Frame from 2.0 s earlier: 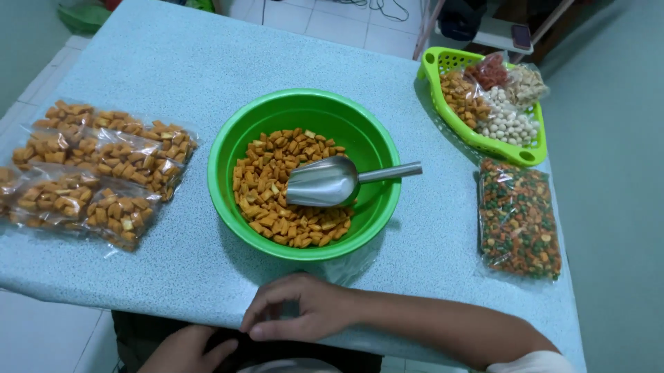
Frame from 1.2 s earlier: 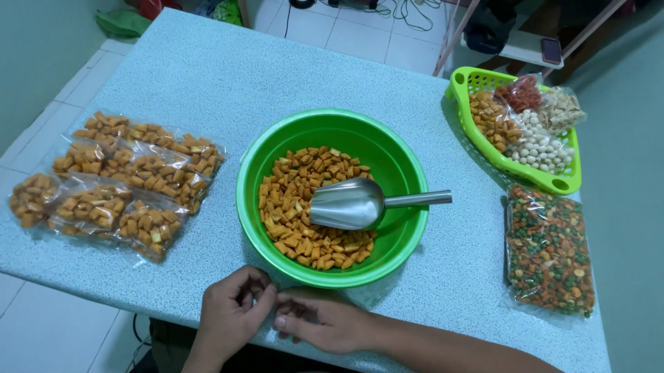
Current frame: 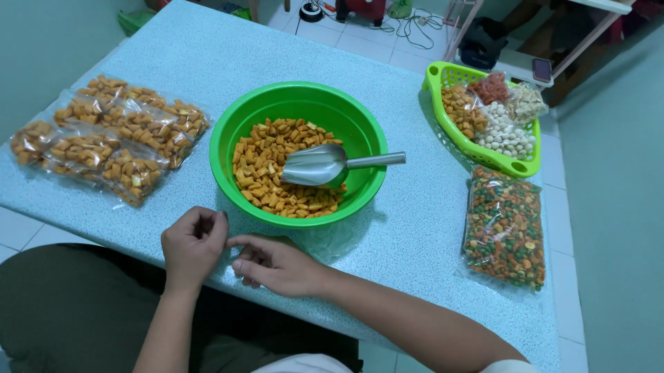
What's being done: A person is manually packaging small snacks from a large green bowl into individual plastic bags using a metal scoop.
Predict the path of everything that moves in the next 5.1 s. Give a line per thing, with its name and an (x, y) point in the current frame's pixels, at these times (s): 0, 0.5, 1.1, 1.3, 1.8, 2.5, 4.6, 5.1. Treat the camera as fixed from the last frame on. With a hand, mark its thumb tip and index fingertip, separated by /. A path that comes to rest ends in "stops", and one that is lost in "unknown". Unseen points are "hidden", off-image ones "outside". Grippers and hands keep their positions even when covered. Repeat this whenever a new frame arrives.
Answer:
left hand: (217, 217)/(219, 230) (234, 218)/(230, 225) (233, 218)/(230, 228) (231, 215)/(227, 231) (222, 218)/(221, 230) (230, 286)/(223, 305) unknown
right hand: (235, 266)/(225, 248) (242, 258)/(233, 258) (239, 266)/(233, 266) stops

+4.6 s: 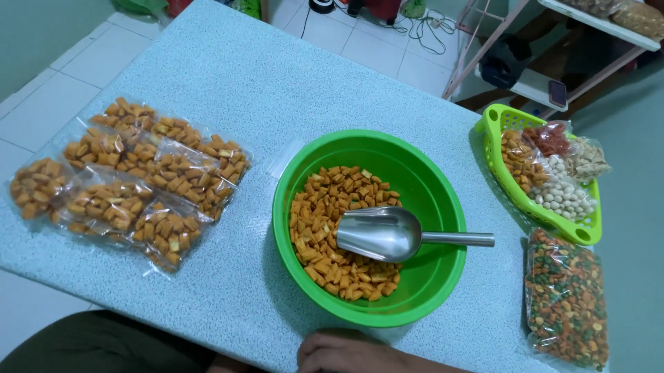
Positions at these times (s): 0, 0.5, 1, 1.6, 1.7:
green plastic bowl of snacks: (369, 228) (369, 228) (363, 227) (368, 178) (371, 169)

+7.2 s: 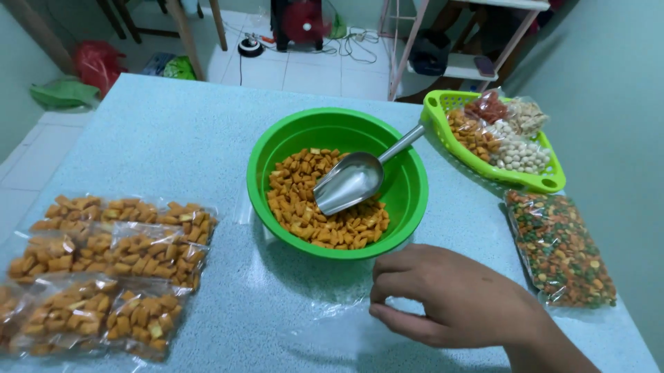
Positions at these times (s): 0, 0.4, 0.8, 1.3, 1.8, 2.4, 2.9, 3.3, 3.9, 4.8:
small clear plastic bag: (348, 329) (359, 301) (346, 242) (321, 199) (315, 202) (302, 203) (304, 198) (302, 197) (302, 199) (306, 193)
right hand: (368, 308)/(378, 312) (389, 294)/(392, 290) (363, 214)/(359, 210) (358, 159)/(352, 174) (358, 158)/(359, 162) (345, 161)/(345, 162) (343, 159)/(342, 152) (340, 169)/(335, 158) (343, 165)/(339, 159) (339, 169)/(337, 168)

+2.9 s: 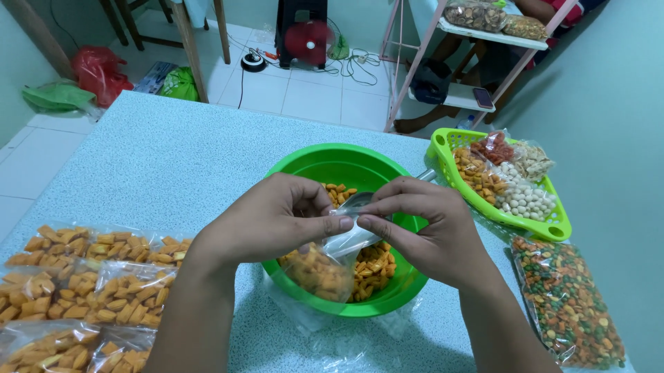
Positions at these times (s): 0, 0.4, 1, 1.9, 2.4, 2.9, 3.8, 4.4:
left hand: (354, 223)/(335, 233) (347, 222)/(343, 218) (338, 235)/(342, 218) (331, 244)/(325, 249) (333, 241)/(328, 244) (334, 240)/(319, 244) (331, 242)/(326, 236) (331, 243)/(324, 242)
right hand: (360, 225)/(359, 216) (357, 236)/(352, 222) (360, 230)/(355, 223) (355, 233)/(353, 231) (357, 238)/(350, 228) (356, 236)/(350, 220) (358, 229)/(343, 217) (355, 233)/(340, 226)

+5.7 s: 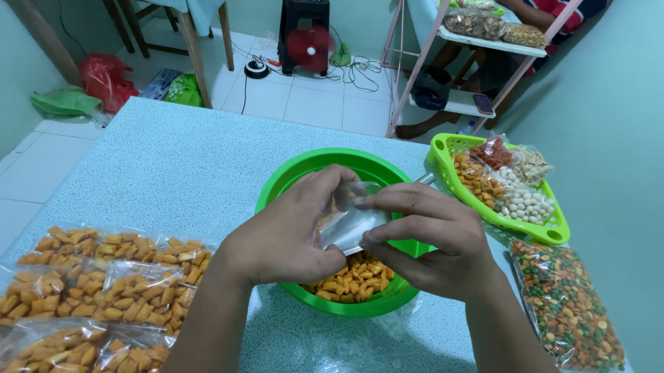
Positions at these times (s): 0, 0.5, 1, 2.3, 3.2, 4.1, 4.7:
metal scoop: (358, 223) (358, 223) (358, 223) (386, 204) (370, 239) (419, 234) (411, 269)
small clear plastic bag: (342, 221) (338, 222) (280, 219) (304, 262) (304, 258) (312, 264) (321, 269)
left hand: (341, 254)/(357, 196) (323, 244)/(336, 199) (271, 230)/(281, 201) (297, 300)/(304, 248) (312, 287)/(298, 240) (321, 293)/(292, 231) (322, 304)/(311, 247)
right hand: (366, 245)/(367, 233) (384, 222)/(384, 198) (387, 189)/(401, 158) (395, 199)/(399, 197) (376, 222)/(376, 215) (441, 210)/(437, 198) (434, 243)/(430, 217)

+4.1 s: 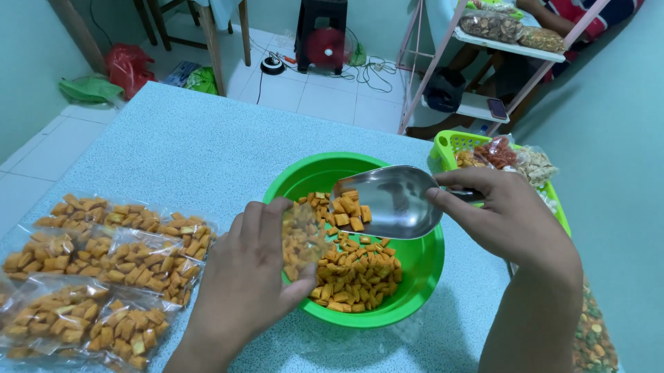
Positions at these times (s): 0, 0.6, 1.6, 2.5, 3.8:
metal scoop: (396, 202) (383, 228) (373, 215) (373, 193) (344, 233)
small clear plastic bag: (303, 240) (312, 247) (303, 243) (249, 246) (284, 237)
left hand: (310, 269)/(286, 208) (310, 280)/(303, 224) (310, 271)/(289, 223) (263, 251)/(244, 215) (290, 259)/(272, 223)
right hand: (429, 193)/(428, 184) (418, 222)/(418, 199) (426, 224)/(434, 191) (391, 189)/(397, 176) (364, 217)/(364, 210)

